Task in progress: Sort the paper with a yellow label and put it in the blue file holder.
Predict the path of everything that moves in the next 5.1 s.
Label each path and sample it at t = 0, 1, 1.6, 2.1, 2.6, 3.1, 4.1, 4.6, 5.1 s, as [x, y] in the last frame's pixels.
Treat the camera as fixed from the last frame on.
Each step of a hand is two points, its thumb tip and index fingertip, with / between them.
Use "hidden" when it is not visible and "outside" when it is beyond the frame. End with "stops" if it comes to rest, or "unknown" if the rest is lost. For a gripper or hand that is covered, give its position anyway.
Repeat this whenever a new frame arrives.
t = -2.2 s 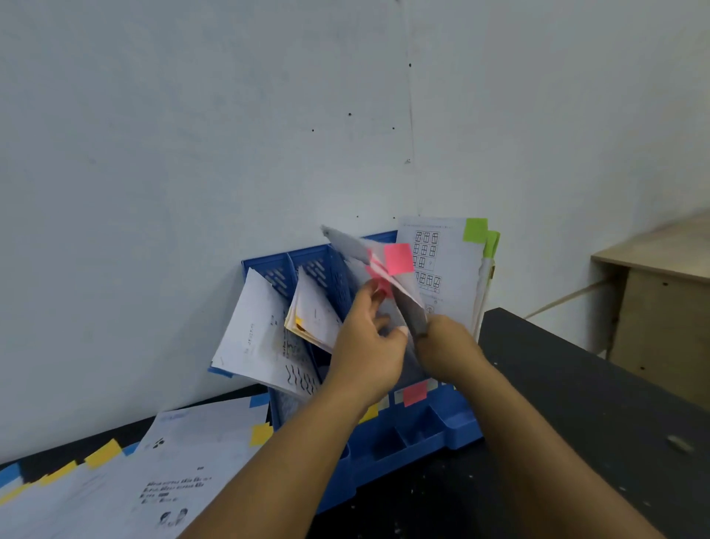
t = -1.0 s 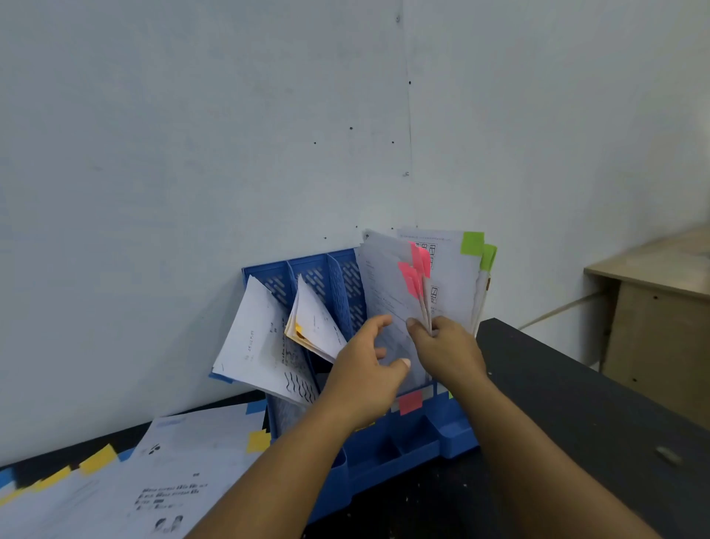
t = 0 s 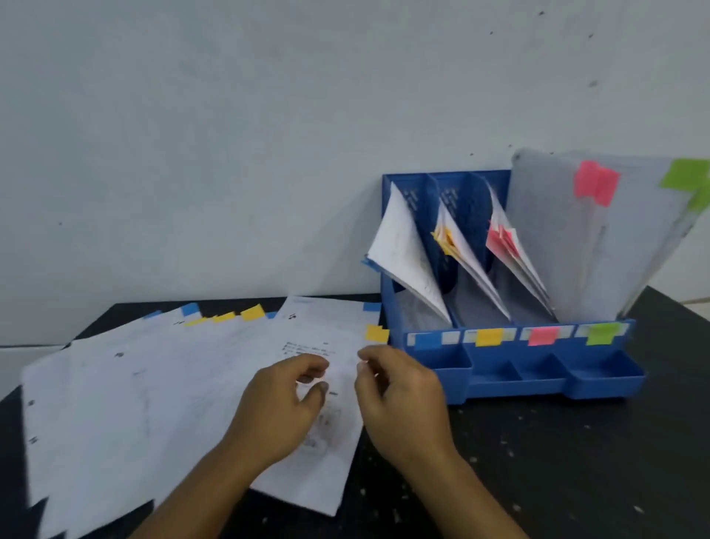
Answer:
yellow-labeled sheet with cartoon scene: [322, 411] [285, 419] [193, 460] [124, 462] [121, 464] [149, 476] [92, 401] [244, 370] [244, 366]
yellow-labeled sheet with ruled table: hidden [252, 372] [252, 372] [201, 426] [204, 425] [102, 451] [66, 496] [263, 430] [265, 420]
yellow-labeled sheet with handwriting: [205, 389] [205, 389] [205, 389] [205, 389] [205, 389] hidden hidden [154, 412] [143, 407]
left hand: [326, 383]/[332, 361] [239, 418]/[224, 385] [143, 443]/[108, 367] [73, 473]/[44, 424] [65, 484]/[47, 431] [92, 476]/[94, 428] [134, 483]/[120, 406] [238, 433]/[221, 389] [211, 428]/[166, 391]
right hand: [360, 363]/[355, 348] [350, 386]/[353, 352] [295, 394]/[283, 389] [231, 467]/[272, 399] [266, 459]/[283, 406] [261, 424]/[259, 408] [259, 433]/[295, 370] [365, 406]/[380, 346] [364, 402]/[361, 364]

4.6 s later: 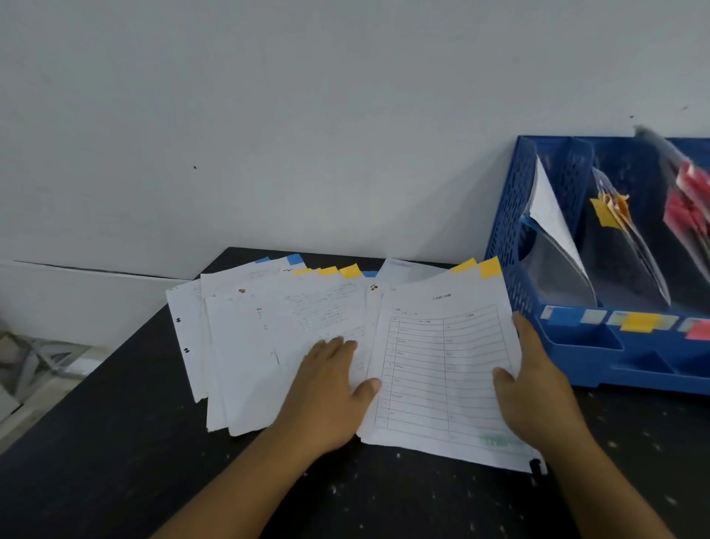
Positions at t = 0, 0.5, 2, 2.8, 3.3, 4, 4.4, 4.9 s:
yellow-labeled sheet with handwriting: [305, 339] [292, 332] [437, 359] [461, 377] hidden hidden hidden hidden
yellow-labeled sheet with picture grid: hidden hidden [299, 336] [385, 326] [424, 366] stops
left hand: [374, 372]/[351, 331] [346, 363]/[296, 326] [348, 360]/[306, 327] [377, 357]/[374, 333] [349, 355]/[324, 318] [340, 370]/[296, 329] [309, 341]/[300, 332] [287, 322]/[297, 338]
right hand: [499, 369]/[517, 312] [496, 365]/[491, 328] [489, 369]/[482, 336] [470, 345]/[457, 341] [473, 376]/[490, 321] [484, 374]/[479, 333] [489, 371]/[484, 334] [482, 371]/[476, 337]

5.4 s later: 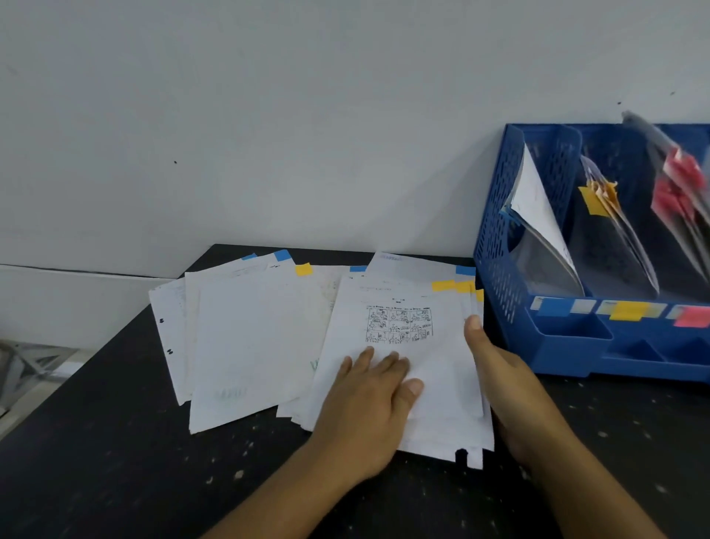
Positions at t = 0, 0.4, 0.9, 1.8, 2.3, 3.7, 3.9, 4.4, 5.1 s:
yellow-labeled paper with green LUNAS stamp: [261, 345] [261, 345] [268, 338] [392, 357] [379, 333] [389, 277] [386, 273] [396, 277] [631, 216]
left hand: [416, 381]/[409, 350] [326, 345]/[300, 308] [295, 349]/[286, 326] [434, 413]/[401, 360] [306, 323]/[287, 301] [315, 268]/[305, 241] [314, 279]/[316, 255] [325, 291]/[318, 264] [443, 236]/[445, 215]
right hand: [465, 318]/[455, 347] [461, 361]/[468, 324] [464, 364]/[471, 321] [445, 368]/[485, 320] [444, 354]/[437, 320] [453, 278]/[456, 256] [447, 285]/[448, 261] [454, 294]/[464, 260] [633, 279]/[612, 279]

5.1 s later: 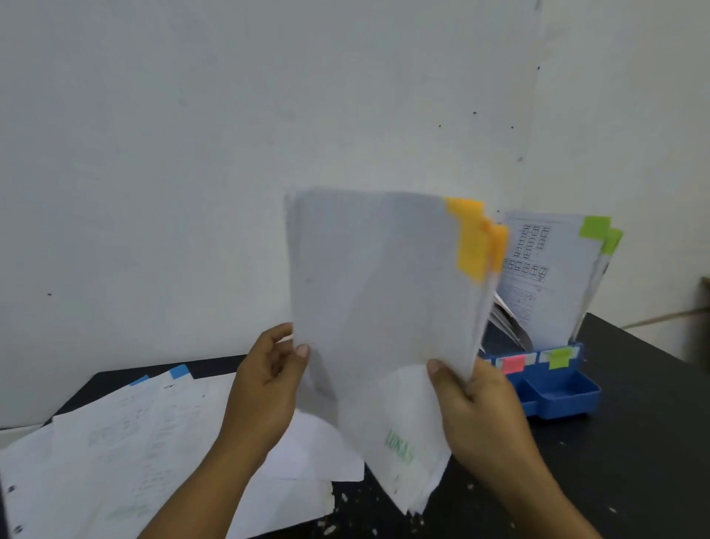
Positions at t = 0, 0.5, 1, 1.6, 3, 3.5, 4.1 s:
pink-labeled paper stack: [508, 322] [508, 322] [508, 322] [508, 322] [508, 322] [531, 266] [531, 266]
yellow-labeled paper with green LUNAS stamp: [388, 328] [564, 178] [428, 214] [409, 286] [461, 276] [466, 267] [470, 265]
left hand: [302, 344]/[302, 326] [377, 336]/[366, 307] [437, 316]/[440, 289] [451, 309]/[461, 299] [478, 296]/[469, 251] [498, 308]/[489, 256] [502, 309]/[486, 256]
right hand: [431, 358]/[422, 359] [580, 240]/[576, 275] [491, 246]/[477, 215] [465, 292]/[459, 268] [473, 325]/[474, 327] [530, 302]/[539, 271] [530, 307]/[527, 271]

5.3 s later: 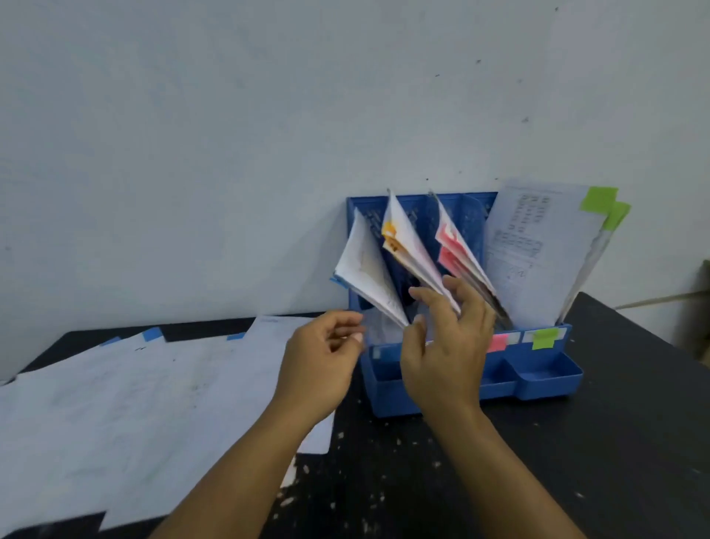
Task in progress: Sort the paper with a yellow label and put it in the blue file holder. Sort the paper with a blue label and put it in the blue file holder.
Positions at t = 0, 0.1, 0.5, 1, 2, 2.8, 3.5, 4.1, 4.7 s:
blue-labeled blank sheet: [261, 383] [261, 383] [261, 383] [263, 389] [259, 447] [292, 427] [291, 449] hidden hidden
blue-labeled worksheet with slanted green stamp: hidden hidden [154, 380] [154, 380] [154, 380] [99, 429] [160, 427] [250, 435] [258, 433]
blue-labeled sheet with written list: [172, 417] [172, 417] [172, 417] [172, 417] [172, 417] [172, 417] [172, 417] [172, 417] [203, 409]
left hand: [359, 334]/[365, 315] [315, 357]/[321, 340] [209, 443]/[191, 410] [194, 446]/[183, 412] [196, 460]/[156, 400] [173, 465]/[122, 422] [220, 450]/[222, 444] [198, 456]/[178, 403] [170, 502]/[186, 441]
right hand: [418, 322]/[416, 291] [380, 334]/[378, 303] [254, 424]/[271, 391] [244, 464]/[251, 464] [293, 446]/[327, 393] [331, 419]/[335, 394] [291, 416]/[297, 393] [310, 432]/[318, 405] [316, 423]/[323, 401]

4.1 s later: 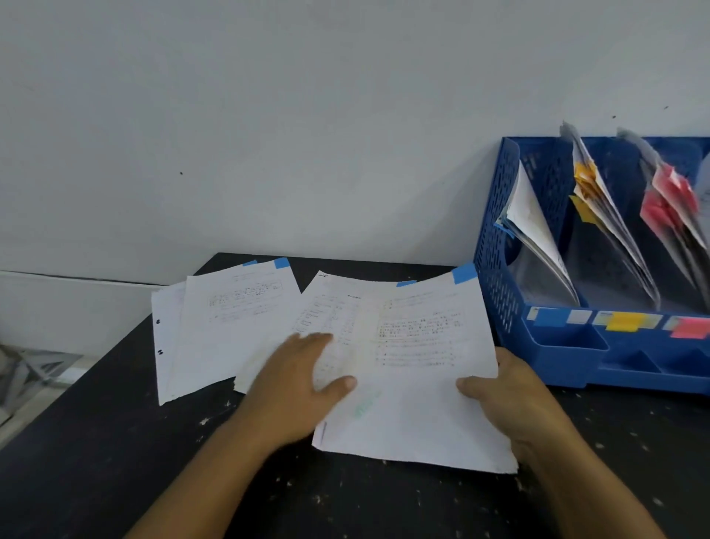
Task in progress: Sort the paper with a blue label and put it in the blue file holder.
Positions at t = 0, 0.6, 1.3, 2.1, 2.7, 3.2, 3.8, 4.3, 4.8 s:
blue-labeled blank sheet: hidden hidden hidden [382, 107] [409, 141] hidden hidden hidden hidden
blue-labeled worksheet with slanted green stamp: [416, 367] [425, 366] [417, 371] [404, 256] [411, 264] [400, 337] [405, 373] [425, 391] hidden
blue-labeled sheet with written list: [322, 317] [330, 337] [370, 488] hidden hidden hidden hidden hidden hidden
blue-labeled worksheet with green stamp: [238, 322] [238, 322] [238, 322] [238, 322] [238, 322] [238, 322] [253, 333] [343, 341] [398, 371]
left hand: [358, 375]/[332, 325] [343, 408]/[336, 360] [335, 358]/[322, 336] [346, 233]/[331, 209] [342, 243]/[332, 217] [314, 293]/[315, 278] [304, 348]/[281, 331] [392, 368]/[384, 351] [356, 357]/[331, 323]
right hand: [460, 378]/[464, 354] [467, 371]/[472, 351] [451, 377]/[454, 355] [467, 274]/[473, 241] [465, 265]/[478, 244] [467, 312]/[469, 309] [465, 355]/[470, 331] [448, 345]/[447, 335] [446, 373]/[457, 337]

